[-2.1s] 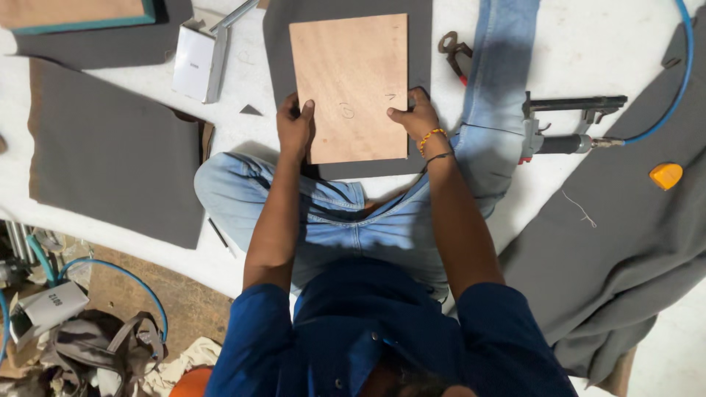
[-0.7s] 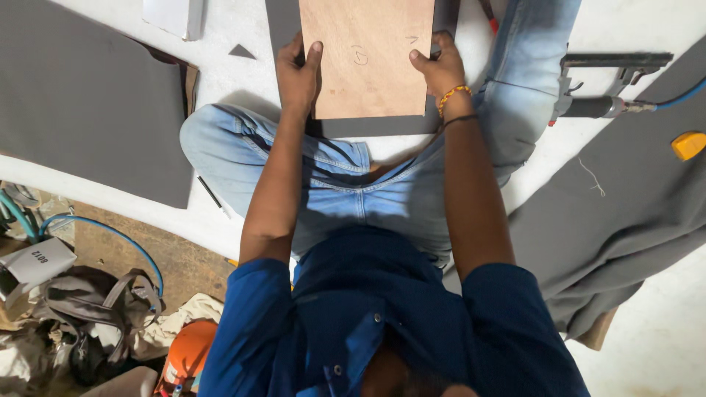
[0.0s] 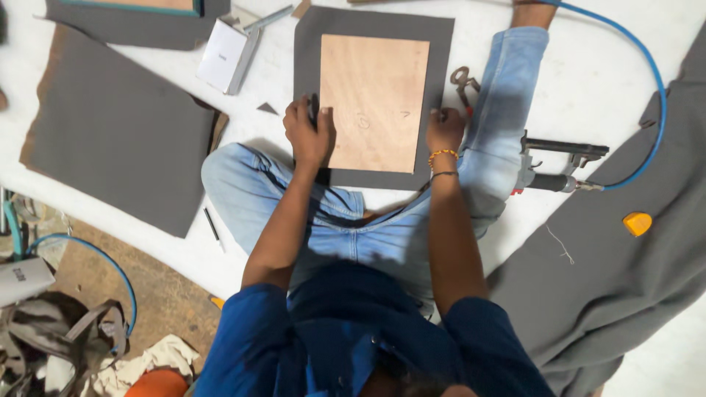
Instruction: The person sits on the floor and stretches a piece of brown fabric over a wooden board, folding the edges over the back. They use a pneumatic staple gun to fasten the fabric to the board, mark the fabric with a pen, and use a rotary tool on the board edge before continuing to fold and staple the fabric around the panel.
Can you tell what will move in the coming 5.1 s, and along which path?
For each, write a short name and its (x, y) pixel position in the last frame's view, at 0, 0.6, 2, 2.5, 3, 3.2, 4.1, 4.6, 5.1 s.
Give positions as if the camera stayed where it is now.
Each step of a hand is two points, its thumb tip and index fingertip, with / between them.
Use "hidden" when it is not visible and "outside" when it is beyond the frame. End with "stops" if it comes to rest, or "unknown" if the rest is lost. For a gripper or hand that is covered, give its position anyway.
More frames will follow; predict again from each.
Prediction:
brown fabric-covered panel: hidden hidden hidden (468, 88) (341, 209) (352, 217) (387, 209) (373, 206) (363, 187)
left hand: (328, 104)/(305, 87) (348, 115)/(333, 90) (390, 140)/(376, 105) (353, 98)/(341, 68) (345, 85)/(361, 108) (371, 108)/(387, 126) (394, 231)/(392, 166) (375, 220)/(382, 157) (347, 219)/(368, 155)

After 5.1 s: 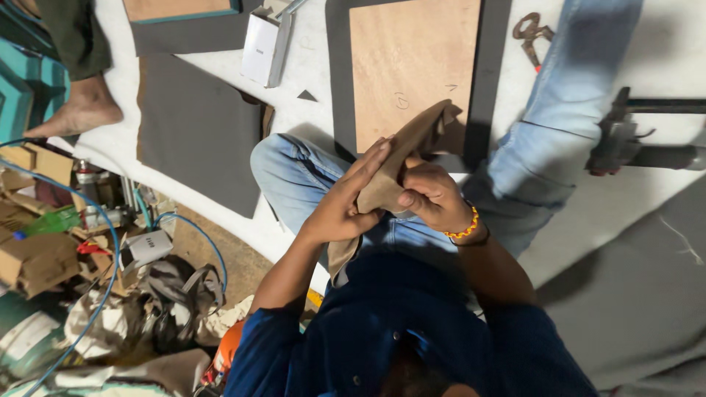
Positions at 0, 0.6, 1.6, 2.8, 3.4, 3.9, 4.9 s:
brown fabric-covered panel: (388, 182) (395, 189) (388, 134) (397, 168) (398, 168) (399, 161) (390, 172)
left hand: (376, 214)/(390, 148) (372, 147)/(421, 128) (349, 195)/(375, 163) (391, 210)/(400, 204) (394, 211)/(396, 207) (391, 212)/(391, 210) (382, 193)/(379, 145)
right hand: (399, 201)/(409, 198) (411, 205)/(415, 203) (382, 220)/(399, 219) (397, 238)/(412, 235) (397, 250)/(428, 229) (390, 236)/(409, 240) (395, 157)/(393, 162)

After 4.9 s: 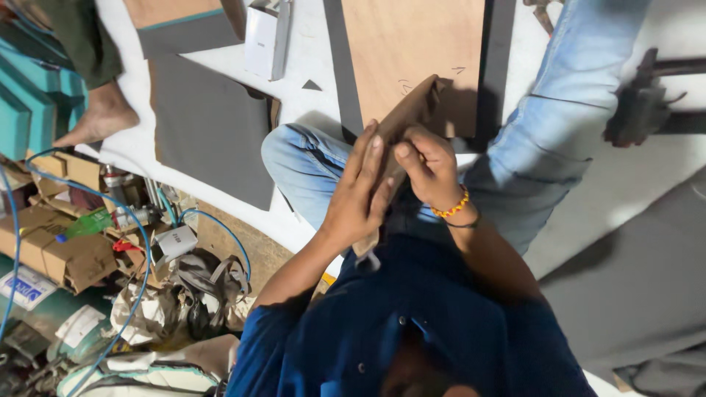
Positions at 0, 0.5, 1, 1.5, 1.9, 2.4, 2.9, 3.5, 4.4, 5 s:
brown fabric-covered panel: (395, 160) (390, 158) (382, 167) (362, 230) (364, 225) (368, 230) (367, 230) (358, 237) (354, 198) (360, 198)
pneumatic staple gun: (656, 101) (656, 101) (691, 88) outside (652, 214) (460, 227) (454, 227) (622, 219) (634, 183) (634, 183)
left hand: (388, 182)/(381, 134) (374, 162)/(361, 111) (369, 158)/(363, 104) (373, 207)/(422, 164) (363, 211)/(391, 167) (365, 217)/(396, 187) (366, 216)/(394, 191) (358, 220)/(381, 185) (348, 176)/(333, 106) (363, 206)/(363, 124)
right hand: (399, 145)/(399, 149) (413, 132)/(415, 128) (650, 148)/outside (689, 136)/outside (591, 254)/(607, 239) (447, 258)/(454, 251) (445, 252)/(449, 248) (589, 252)/(640, 251) (471, 175)/(465, 169) (426, 160)/(421, 165)

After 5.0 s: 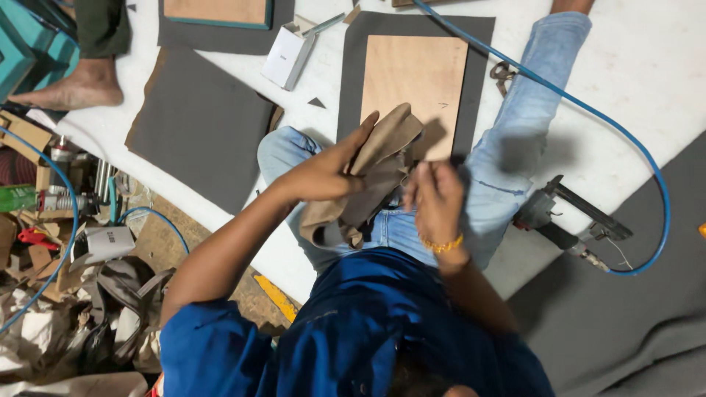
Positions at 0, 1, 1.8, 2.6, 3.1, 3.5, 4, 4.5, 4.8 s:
brown fabric-covered panel: (362, 176) (428, 125) (418, 130) (394, 122) (387, 104) (393, 102) (390, 108) (388, 105) (385, 106)
pneumatic staple gun: (565, 219) (565, 219) (565, 219) (565, 219) (562, 223) (608, 200) (456, 96) (450, 92) (447, 96)
left hand: (362, 184)/(379, 109) (410, 117)/(409, 70) (433, 86)/(429, 41) (378, 126)/(381, 59) (360, 104)/(393, 39) (366, 105)/(400, 46) (383, 112)/(405, 70) (377, 107)/(400, 70) (373, 102)/(398, 72)
right hand: (419, 160)/(413, 167) (470, 60)/(447, 72) (455, 71)/(435, 72) (461, 102)/(455, 96) (529, 241)/(555, 237) (593, 223)/(604, 220) (454, 128)/(462, 118) (451, 123)/(458, 114) (446, 131)/(452, 116)

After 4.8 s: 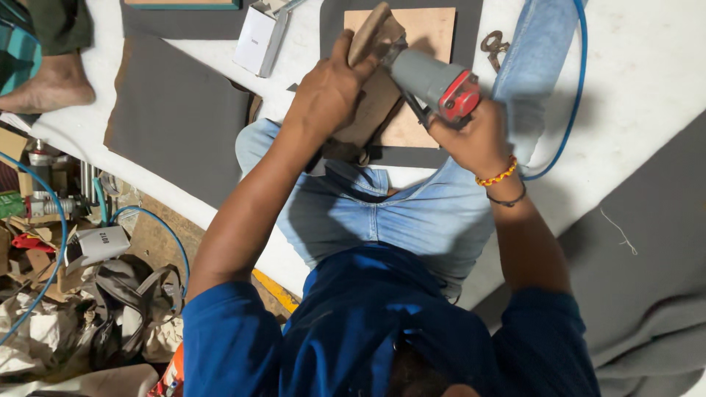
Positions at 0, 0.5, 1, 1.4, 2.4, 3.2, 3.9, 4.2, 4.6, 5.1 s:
brown fabric-covered panel: (364, 94) (365, 94) (348, 95) (354, 97) (356, 99) (345, 99) (340, 106) (339, 104) (338, 104) (375, 107)
pneumatic staple gun: (430, 81) (435, 71) (448, 107) (446, 102) (446, 102) (442, 99) (375, 97) (395, 55) (441, 73) (450, 77)
left hand: (351, 90)/(376, 55) (357, 102)/(382, 58) (346, 135)/(320, 69) (361, 139)/(327, 68) (358, 117)/(344, 60) (333, 127)/(329, 71) (328, 129)/(323, 105) (333, 130)/(326, 81) (298, 142)/(306, 105) (392, 178)/(344, 131)
right hand: (430, 119)/(437, 102) (439, 104)/(452, 82) (447, 130)/(443, 125) (396, 120)/(394, 110) (362, 76)/(350, 79) (444, 116)/(448, 94) (391, 122)/(396, 110) (415, 79)/(422, 46) (438, 99)/(431, 90) (391, 198)/(392, 197)

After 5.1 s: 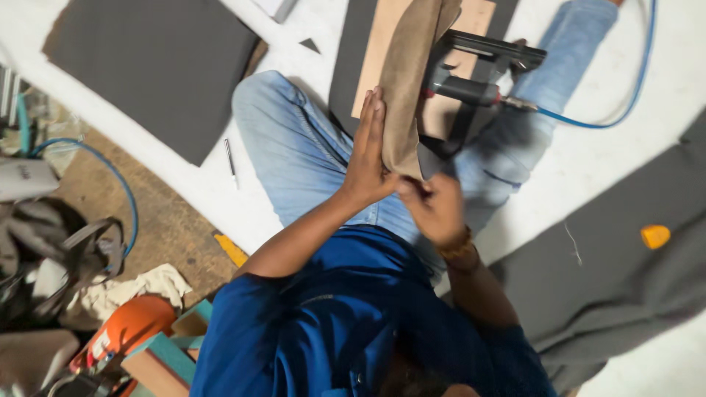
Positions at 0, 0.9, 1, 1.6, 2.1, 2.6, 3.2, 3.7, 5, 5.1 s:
brown fabric-covered panel: (413, 83) (389, 77) (387, 78) (361, 73) (378, 67) (376, 57) (375, 55) (399, 65) (396, 53) (387, 51)
pneumatic staple gun: (474, 72) (474, 72) (474, 72) (474, 72) (469, 68) (474, 77) (390, 156) (395, 143) (463, 77) (463, 77)
left hand: (410, 161)/(378, 100) (383, 155)/(358, 91) (378, 160)/(352, 88) (341, 154)/(319, 90) (352, 125)/(329, 87) (347, 108)/(321, 75) (353, 110)/(324, 76) (362, 114)/(346, 91) (395, 139)/(367, 84) (387, 136)/(359, 74)
right hand: (406, 181)/(404, 180) (379, 154)/(381, 121) (371, 155)/(371, 128) (349, 147)/(339, 126) (425, 100)/(444, 90) (464, 106)/(483, 76) (388, 168)/(388, 143) (410, 162)/(403, 132) (422, 81)/(393, 93) (411, 79)/(383, 93)

